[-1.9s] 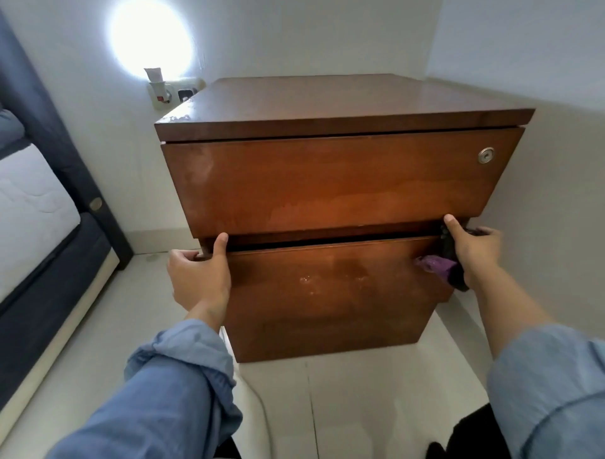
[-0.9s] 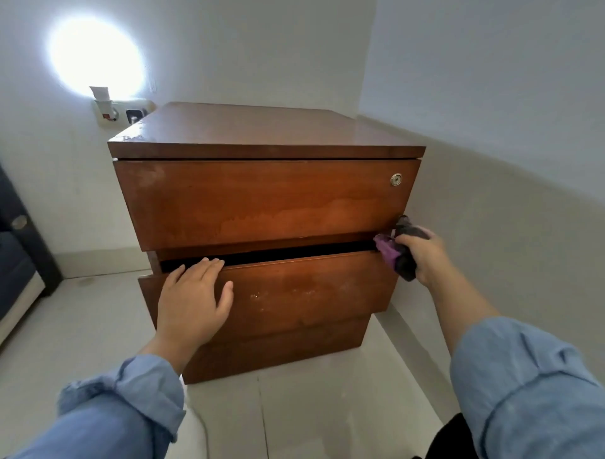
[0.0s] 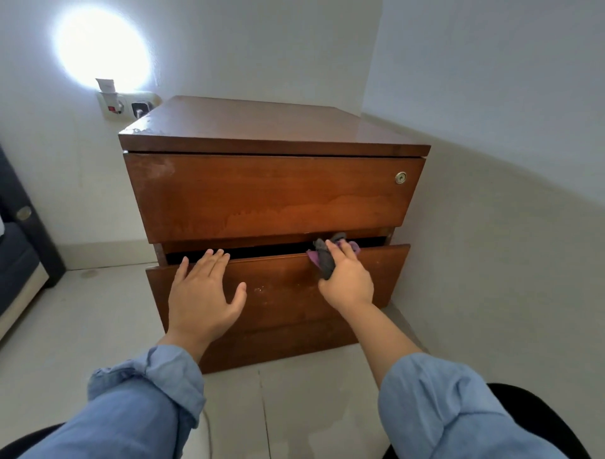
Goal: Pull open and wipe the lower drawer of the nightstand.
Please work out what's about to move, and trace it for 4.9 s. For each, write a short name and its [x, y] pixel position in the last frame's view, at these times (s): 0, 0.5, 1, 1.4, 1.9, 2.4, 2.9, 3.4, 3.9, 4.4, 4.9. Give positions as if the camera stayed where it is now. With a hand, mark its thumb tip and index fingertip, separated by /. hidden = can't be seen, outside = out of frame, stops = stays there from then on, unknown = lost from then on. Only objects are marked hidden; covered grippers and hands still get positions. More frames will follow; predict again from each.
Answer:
purple and dark gray cloth: [327, 255] [302, 257] [172, 271] [175, 267] [182, 282] [234, 286] [220, 312] [308, 275] [308, 289] [359, 241] [375, 252]
wooden drawer with wide top gap: [282, 292] [288, 291] [294, 287] [296, 285] [288, 275] [293, 275] [292, 274] [280, 275] stops
left hand: [241, 283]/[225, 256] [140, 283]/[164, 299] [131, 277]/[164, 283] [135, 278]/[168, 274] [133, 276]/[170, 268] [144, 276]/[171, 278] [156, 275]/[176, 280] [226, 289]/[231, 260] [238, 275]/[245, 254] [284, 262]/[295, 236] [289, 267]/[293, 241]
right hand: [322, 278]/[329, 239] [298, 284]/[307, 241] [184, 303]/[167, 253] [216, 294]/[175, 273] [209, 303]/[171, 289] [263, 288]/[233, 285] [223, 333]/[202, 329] [306, 271]/[329, 264] [321, 287]/[333, 292] [362, 237]/[380, 235] [381, 253]/[397, 248]

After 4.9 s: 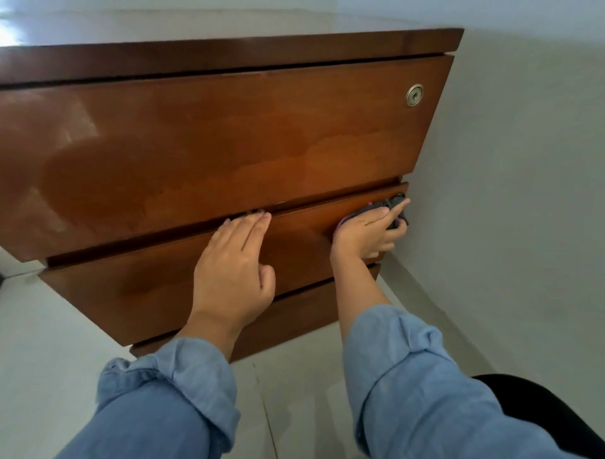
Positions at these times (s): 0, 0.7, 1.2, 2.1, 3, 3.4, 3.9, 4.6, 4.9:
purple and dark gray cloth: [380, 211] [356, 268] [372, 247] [380, 296] [369, 298] [371, 303] [378, 300] [375, 278] [362, 294]
wooden drawer containing fabric items: [282, 317] [282, 317] [282, 317] [282, 317] [263, 325] [267, 336] [268, 342] [274, 338] [275, 340]
left hand: [261, 259]/[264, 217] [262, 262]/[264, 216] [261, 261]/[264, 215] [207, 338]/[203, 331] [164, 325]/[145, 351] [161, 330]/[133, 359] [150, 343]/[130, 367] [275, 361]/[256, 318] [277, 366]/[257, 317]
right hand: [388, 212]/[408, 203] [380, 267]/[393, 267] [367, 242]/[389, 237] [372, 269]/[371, 274] [353, 261]/[359, 263] [358, 264]/[380, 267] [370, 262]/[374, 276] [374, 263]/[387, 261] [355, 289]/[368, 278]

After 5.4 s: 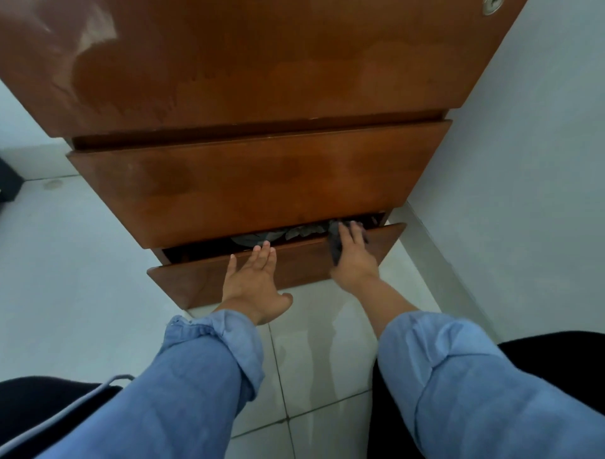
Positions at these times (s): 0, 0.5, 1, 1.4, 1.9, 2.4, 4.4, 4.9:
purple and dark gray cloth: [340, 240] [321, 247] [272, 255] [209, 269] [200, 314] [356, 279] hidden [299, 247]
wooden drawer containing fabric items: [288, 267] [277, 269] [283, 267] [266, 272] [271, 274] [280, 268] [277, 249] [277, 249]
left hand: [290, 289]/[273, 242] [210, 285]/[189, 247] [194, 283]/[165, 251] [141, 270]/[136, 281] [161, 278]/[178, 288] [251, 307]/[264, 262] [247, 288]/[268, 244] [242, 293]/[252, 248]
right hand: [337, 267]/[342, 224] [315, 275]/[320, 230] [267, 288]/[271, 237] [209, 301]/[201, 251] [208, 328]/[195, 286] [354, 264]/[364, 257] unknown

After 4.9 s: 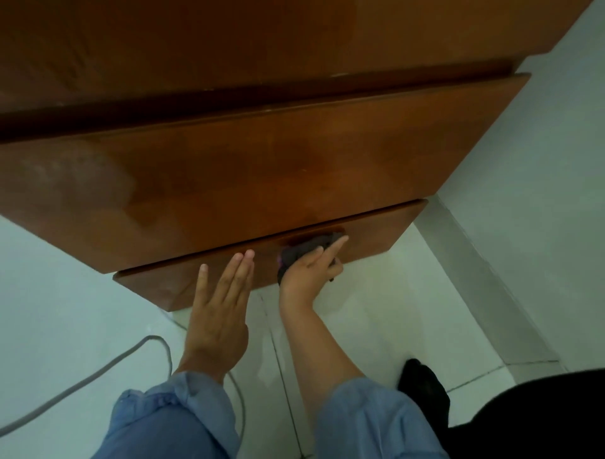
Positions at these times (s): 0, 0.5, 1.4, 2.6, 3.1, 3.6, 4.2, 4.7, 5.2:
purple and dark gray cloth: [304, 252] [293, 278] [279, 275] [158, 285] [191, 296] [283, 291] [255, 319] outside hidden
left hand: [237, 315]/[247, 259] [231, 317]/[244, 261] [158, 302]/[135, 279] [87, 299]/[136, 299] [130, 301]/[157, 292] [190, 334]/[187, 324] [229, 300]/[240, 297] unknown
right hand: [321, 251]/[346, 241] [300, 268]/[325, 258] [284, 293]/[262, 289] [159, 301]/[145, 301] [194, 318]/[179, 315] [283, 320]/[259, 310] [243, 309]/[268, 217] unknown

